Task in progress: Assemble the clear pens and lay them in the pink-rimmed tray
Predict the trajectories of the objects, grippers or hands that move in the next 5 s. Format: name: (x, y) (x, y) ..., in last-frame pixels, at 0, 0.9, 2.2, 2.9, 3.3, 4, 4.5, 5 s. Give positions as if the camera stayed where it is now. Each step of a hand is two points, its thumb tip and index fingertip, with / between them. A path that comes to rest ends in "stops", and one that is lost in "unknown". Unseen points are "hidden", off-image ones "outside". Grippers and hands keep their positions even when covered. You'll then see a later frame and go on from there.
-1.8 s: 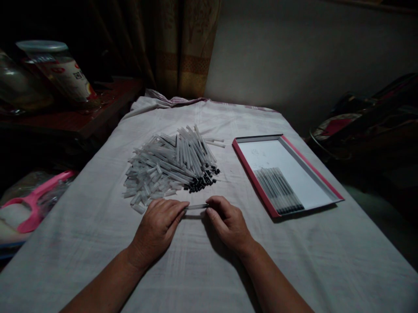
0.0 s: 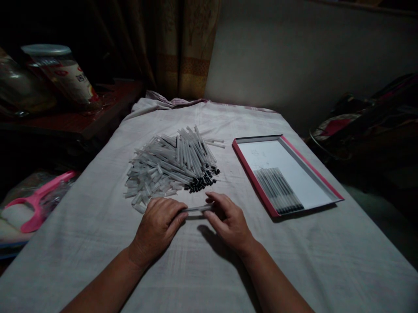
clear pen: (196, 209) (207, 200) (197, 210) (195, 220) (194, 220) (294, 183) (292, 186) (294, 188)
translucent pen cap: hidden (170, 196) (169, 196) (180, 217) (181, 216) hidden hidden hidden
left hand: (187, 214)/(187, 210) (174, 198)/(173, 194) (174, 196)/(170, 195) (190, 219)/(189, 222) (191, 217)/(190, 220) (186, 208)/(187, 200) (188, 210)/(187, 203) (187, 209)/(185, 208)
right hand: (206, 212)/(203, 199) (219, 205)/(215, 204) (212, 213)/(205, 214) (202, 223)/(201, 231) (200, 222)/(199, 229) (296, 181)/(293, 181) (293, 182)/(288, 178) (278, 172)/(273, 168)

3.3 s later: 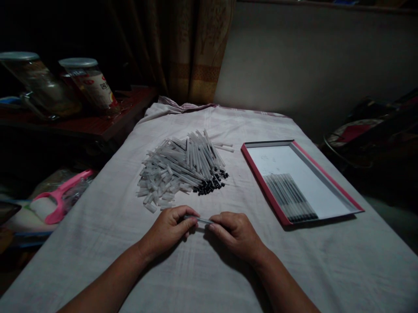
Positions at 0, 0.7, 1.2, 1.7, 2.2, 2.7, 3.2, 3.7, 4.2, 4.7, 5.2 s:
clear pen: (204, 221) (303, 188) (301, 192) (303, 193) stops
clear pen: hidden hidden hidden hidden (221, 160) (238, 170) (202, 196) (196, 199) (196, 197) (195, 199) (199, 202)
thin ink refill: hidden hidden hidden hidden hidden hidden hidden (227, 179) (235, 192) (235, 192) (214, 200)
left hand: (200, 219)/(199, 221) (196, 209)/(196, 202) (198, 212)/(196, 205) (196, 211)/(194, 209) (189, 204)/(187, 215) (190, 207)/(189, 206) (189, 208)/(192, 201) (186, 205)/(191, 198) (185, 204)/(190, 196) (185, 204)/(190, 197) (190, 209)/(194, 202)
right hand: (209, 225)/(207, 231) (309, 188)/(306, 188) (306, 189)/(300, 184) (289, 178)/(284, 174) (225, 164)/(225, 164) (247, 177)/(242, 174) (222, 184)/(219, 183) (237, 183)/(233, 181) (268, 186)/(265, 186) (271, 186)/(268, 186) (231, 196)/(227, 194)

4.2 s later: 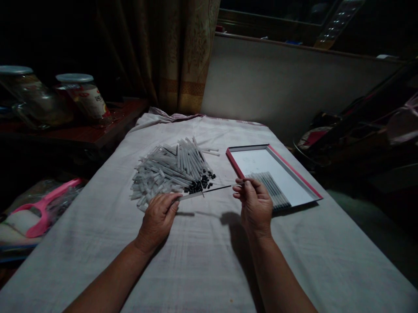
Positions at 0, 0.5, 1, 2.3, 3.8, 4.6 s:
clear pen: (187, 197) (186, 198) (190, 200) (194, 203) (198, 206) (198, 206)
thin ink refill: (220, 188) (220, 188) (203, 196) hidden hidden hidden
left hand: (177, 203)/(181, 196) (178, 202)/(182, 196) (182, 206)/(185, 200) (184, 209)/(187, 202) (186, 211)/(190, 205) (186, 210)/(190, 205)
right hand: (245, 180)/(244, 181) (247, 179)/(246, 181) (217, 191)/(214, 190) (212, 201)/(210, 199) (213, 207)/(210, 208) (213, 207)/(209, 206)

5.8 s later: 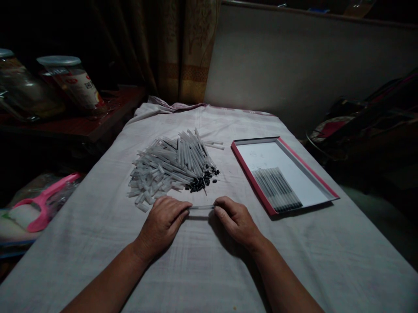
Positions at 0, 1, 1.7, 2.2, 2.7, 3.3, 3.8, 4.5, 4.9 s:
clear pen: (201, 207) (205, 200) (210, 198) (201, 205) (200, 212) (300, 167) (296, 186) stops
translucent pen cap: hidden (167, 187) (180, 191) (184, 201) (190, 211) hidden hidden hidden hidden
left hand: (188, 211)/(192, 206) (164, 190)/(165, 184) (173, 197)/(176, 191) (182, 205)/(186, 200) (187, 213)/(191, 210) (185, 206)/(188, 193) (186, 205)/(189, 194) (183, 205)/(187, 195) (180, 201)/(183, 198)
right hand: (216, 207)/(214, 211) (220, 205)/(213, 203) (225, 203)/(216, 201) (217, 209)/(210, 208) (212, 214)/(208, 219) (299, 174)/(295, 173) (293, 185)/(290, 183) (296, 180)/(291, 178) (231, 168)/(227, 167)

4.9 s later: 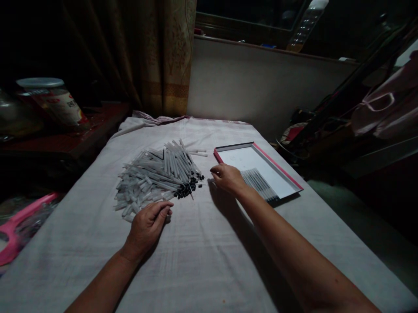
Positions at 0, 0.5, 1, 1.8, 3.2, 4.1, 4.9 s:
clear pen: hidden (193, 162) (183, 198) (175, 200) (179, 204) (178, 205) (183, 209)
thin ink refill: hidden hidden hidden (189, 177) (188, 201) hidden hidden
black end plug: hidden hidden hidden hidden hidden (200, 199) (194, 209)
left hand: (168, 207)/(171, 205) (168, 207)/(171, 213) (169, 211)/(172, 196) (163, 208)/(171, 198) (169, 212)/(176, 202) (170, 211)/(175, 202) (171, 215)/(179, 206)
right hand: (214, 173)/(211, 172) (196, 167)/(199, 166) (196, 186)/(192, 187) (201, 190)/(193, 189) (205, 193)/(198, 192) (199, 198)/(197, 199) (196, 205)/(194, 215)

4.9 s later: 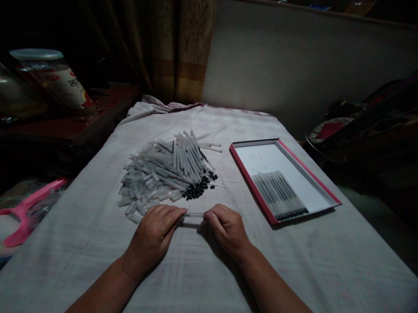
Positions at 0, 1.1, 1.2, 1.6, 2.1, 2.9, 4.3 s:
left hand: (178, 220)/(187, 212) (178, 220)/(186, 212) (178, 220)/(186, 212) (179, 221)/(186, 213) (179, 221)/(187, 214) (173, 216)/(178, 208) (159, 202)/(156, 198)
right hand: (207, 212)/(204, 222) (207, 217)/(204, 212) (208, 217)/(204, 212) (209, 217)/(204, 215) (208, 217)/(206, 225) (206, 219)/(199, 215) (214, 218)/(209, 218)

